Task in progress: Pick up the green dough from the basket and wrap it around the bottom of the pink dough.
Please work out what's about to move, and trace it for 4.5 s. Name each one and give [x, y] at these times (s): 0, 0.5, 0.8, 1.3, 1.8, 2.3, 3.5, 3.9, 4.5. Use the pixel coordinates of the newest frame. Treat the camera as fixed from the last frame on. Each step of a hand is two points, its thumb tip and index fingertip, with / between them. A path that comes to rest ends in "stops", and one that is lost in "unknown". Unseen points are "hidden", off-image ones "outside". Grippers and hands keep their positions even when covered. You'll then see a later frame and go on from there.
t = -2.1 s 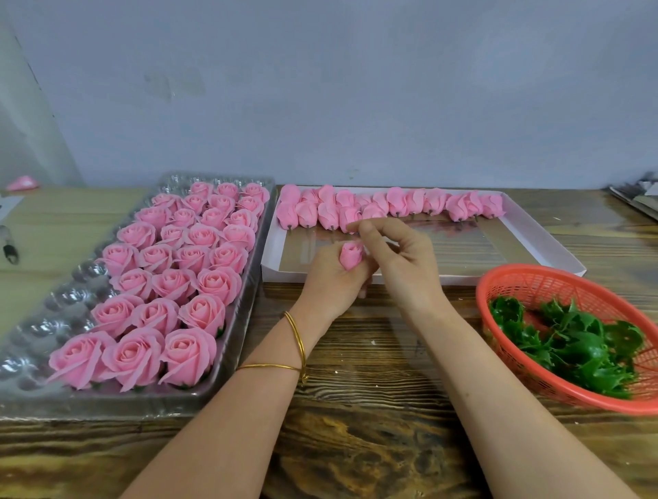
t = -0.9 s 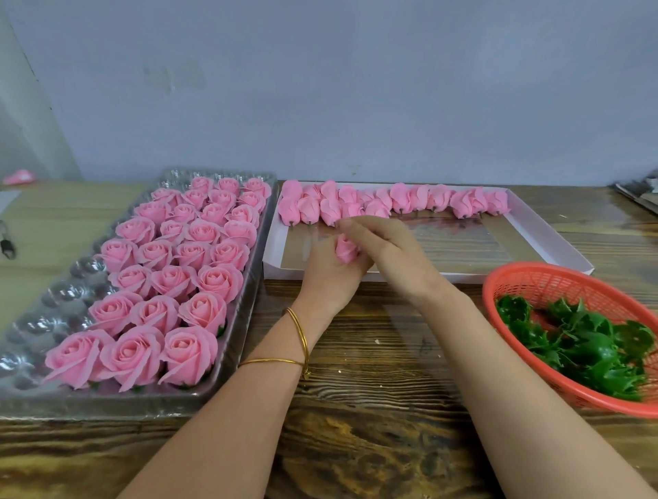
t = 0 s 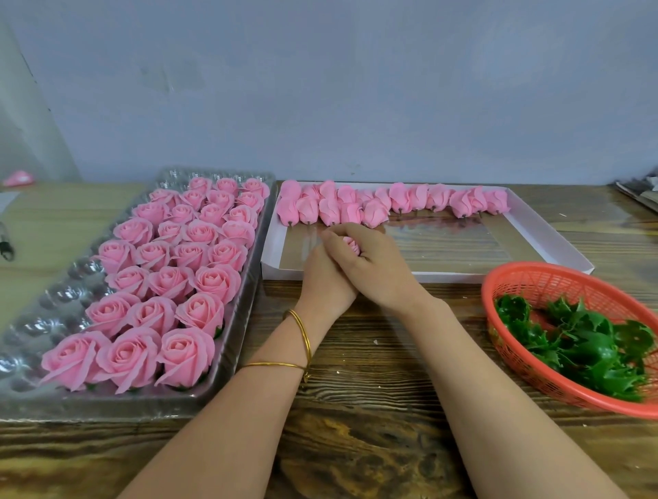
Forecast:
pink dough rose: [351, 246] [349, 249] [347, 249] [346, 248] [362, 260] [360, 267] [354, 256] [353, 249] [349, 244]
left hand: [355, 255]/[346, 230] [378, 259]/[384, 245] [381, 250]/[385, 243] [372, 248]/[379, 241] [388, 283]/[377, 285] [390, 295]/[376, 282] [380, 263]/[382, 258] unknown
right hand: [326, 238]/[321, 242] [352, 213]/[332, 225] [346, 215]/[325, 232] [350, 227]/[328, 230] [359, 214]/[344, 234] [340, 243]/[326, 252] [348, 222]/[336, 236] [323, 242]/[320, 234] [325, 241]/[320, 239]

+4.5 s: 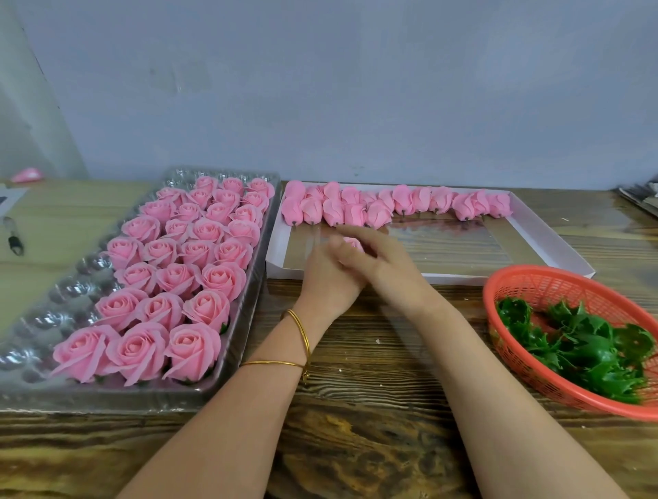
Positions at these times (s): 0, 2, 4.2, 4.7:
pink dough rose: [353, 245] [356, 250] [344, 253] [327, 237]
left hand: [380, 260]/[370, 243] [367, 259]/[380, 253] [371, 250]/[381, 243] [358, 240]/[347, 245]
right hand: [330, 241]/[324, 239] [323, 245]/[322, 240] [334, 238]/[336, 224] [360, 247]/[341, 235]

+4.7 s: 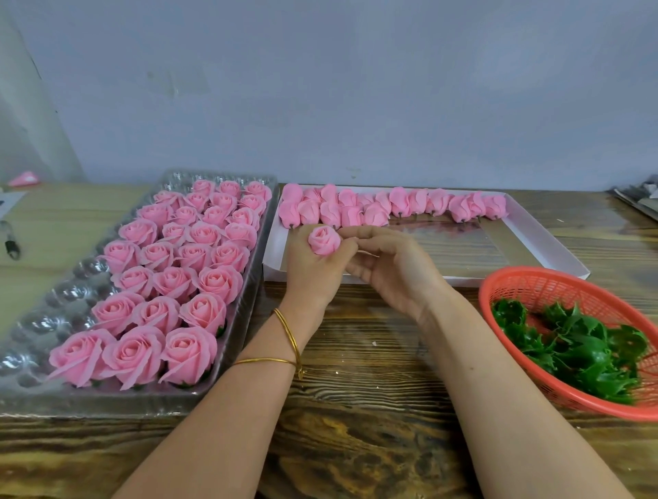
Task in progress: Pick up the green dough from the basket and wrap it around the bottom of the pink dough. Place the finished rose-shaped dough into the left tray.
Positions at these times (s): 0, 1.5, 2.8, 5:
pink dough rose: [324, 240] [336, 238] [344, 252] hidden
left hand: [354, 243]/[344, 248] [371, 235]/[344, 203] [351, 244]/[353, 232] unknown
right hand: [356, 250]/[337, 237] [339, 266]/[326, 248] [351, 266]/[337, 240] [338, 258]/[341, 243]

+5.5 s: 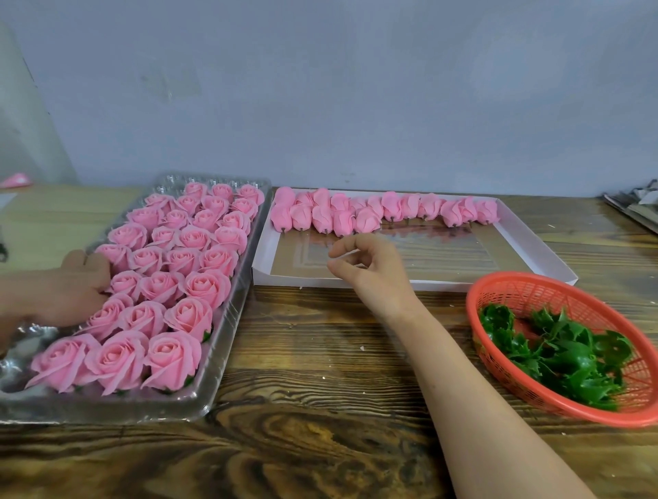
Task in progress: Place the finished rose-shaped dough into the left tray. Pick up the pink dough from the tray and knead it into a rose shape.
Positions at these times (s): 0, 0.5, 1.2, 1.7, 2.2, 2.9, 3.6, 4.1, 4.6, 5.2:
pink dough rose: [366, 221] [366, 221] [366, 221] [366, 221] [366, 221] [363, 224] [361, 224] hidden hidden [350, 229]

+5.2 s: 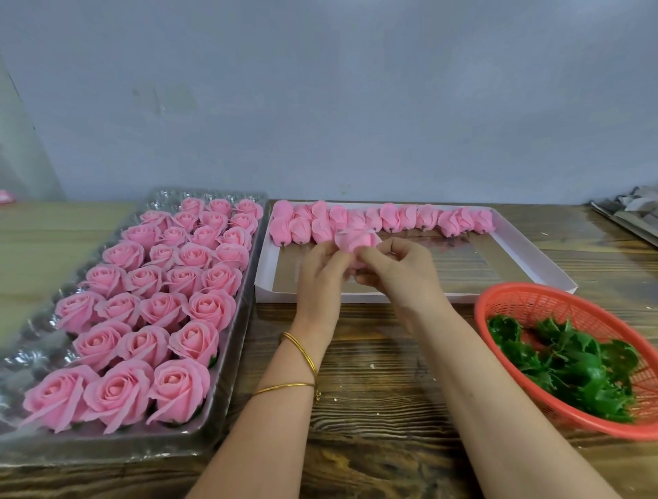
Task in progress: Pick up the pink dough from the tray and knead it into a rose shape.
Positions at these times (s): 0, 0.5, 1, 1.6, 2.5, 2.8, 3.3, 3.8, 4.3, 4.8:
pink dough rose: [356, 245] [353, 255] [346, 257] [356, 271] [327, 254] [330, 253] stops
left hand: [357, 250]/[365, 252] [388, 258]/[379, 257] [377, 254]/[375, 256] [381, 267]/[387, 258] [360, 240]/[363, 247] [357, 242]/[363, 242] [365, 248]/[358, 246] [360, 238]/[364, 251] [364, 248]/[361, 246] [364, 248]/[363, 252]
right hand: [353, 255]/[362, 260] [359, 267]/[345, 261] [360, 282]/[348, 268] [352, 258]/[355, 254] [358, 284]/[333, 251] [332, 297]/[333, 252] [337, 293]/[337, 247] [329, 292]/[338, 241] [336, 292]/[330, 250] [342, 295]/[339, 247]

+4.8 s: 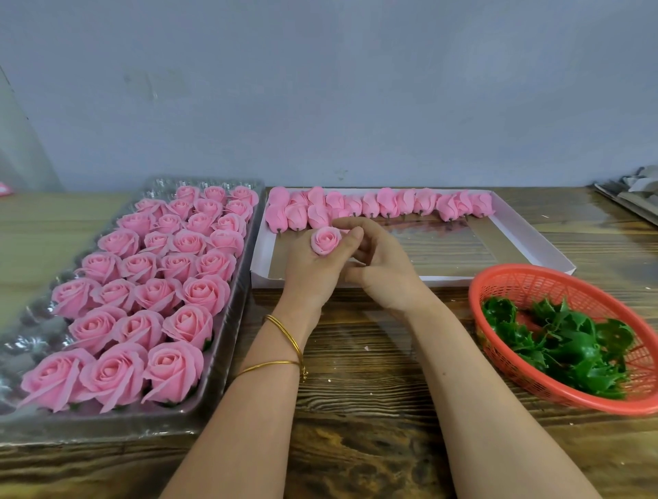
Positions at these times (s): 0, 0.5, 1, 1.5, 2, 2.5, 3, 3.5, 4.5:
left hand: [357, 231]/[357, 235] [352, 227]/[355, 231] [361, 235]/[361, 239] [355, 225]/[356, 235] [350, 223]/[356, 231] [356, 231]/[358, 237] [362, 233]/[360, 247] [360, 232]/[361, 255] [356, 226]/[359, 242]
right hand: [336, 279]/[333, 231] [326, 281]/[329, 231] [334, 279]/[325, 237] [327, 279]/[329, 231] [327, 282]/[324, 239] [334, 278]/[331, 233] [331, 237]/[335, 229] [329, 244]/[331, 233] [328, 278]/[326, 234]

